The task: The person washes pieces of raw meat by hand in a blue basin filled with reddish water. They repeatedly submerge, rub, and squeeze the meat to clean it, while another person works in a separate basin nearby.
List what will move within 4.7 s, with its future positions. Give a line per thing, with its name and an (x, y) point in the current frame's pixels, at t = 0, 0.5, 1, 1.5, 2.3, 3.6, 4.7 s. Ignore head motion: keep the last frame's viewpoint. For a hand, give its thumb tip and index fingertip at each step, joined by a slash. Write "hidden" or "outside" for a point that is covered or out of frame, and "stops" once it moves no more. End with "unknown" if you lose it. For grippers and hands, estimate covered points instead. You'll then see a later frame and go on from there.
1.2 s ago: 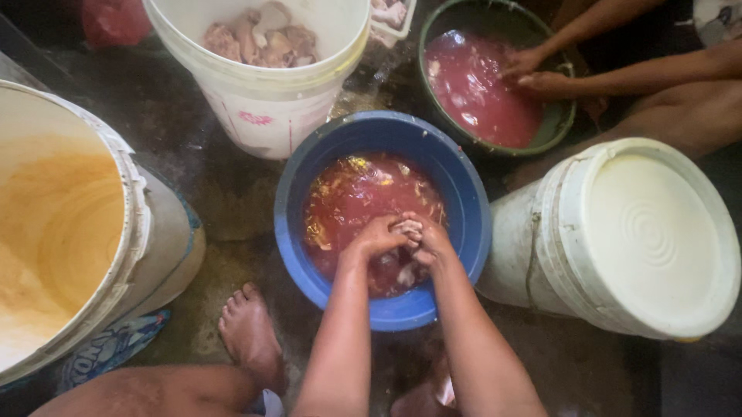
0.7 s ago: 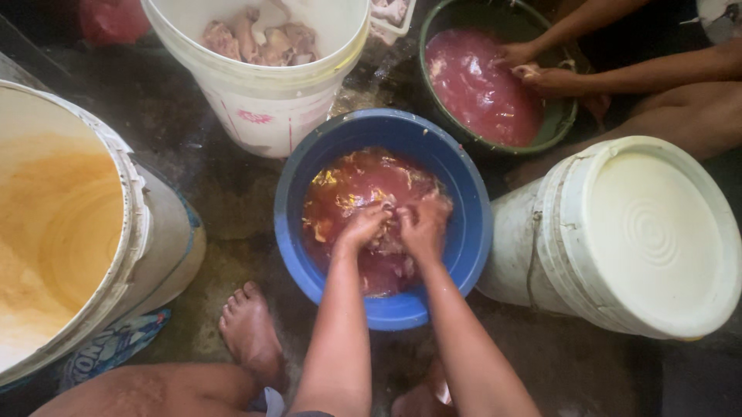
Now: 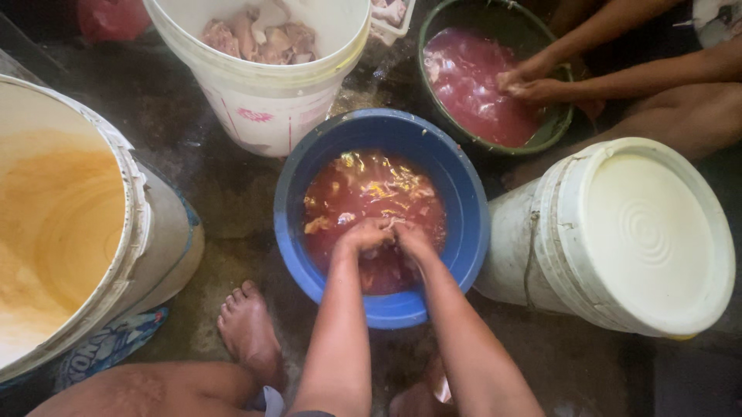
left hand: (389, 239)/(400, 229) (386, 225)/(381, 232) (375, 218)/(375, 224) (382, 221)/(381, 222) (380, 225)/(386, 213) (386, 217)/(389, 220) (384, 255)/(370, 243)
right hand: (394, 227)/(388, 229) (384, 234)/(387, 230) (410, 223)/(403, 222) (390, 220)/(389, 215) (383, 226)/(384, 230) (394, 222)/(391, 227) (375, 223)/(375, 214)

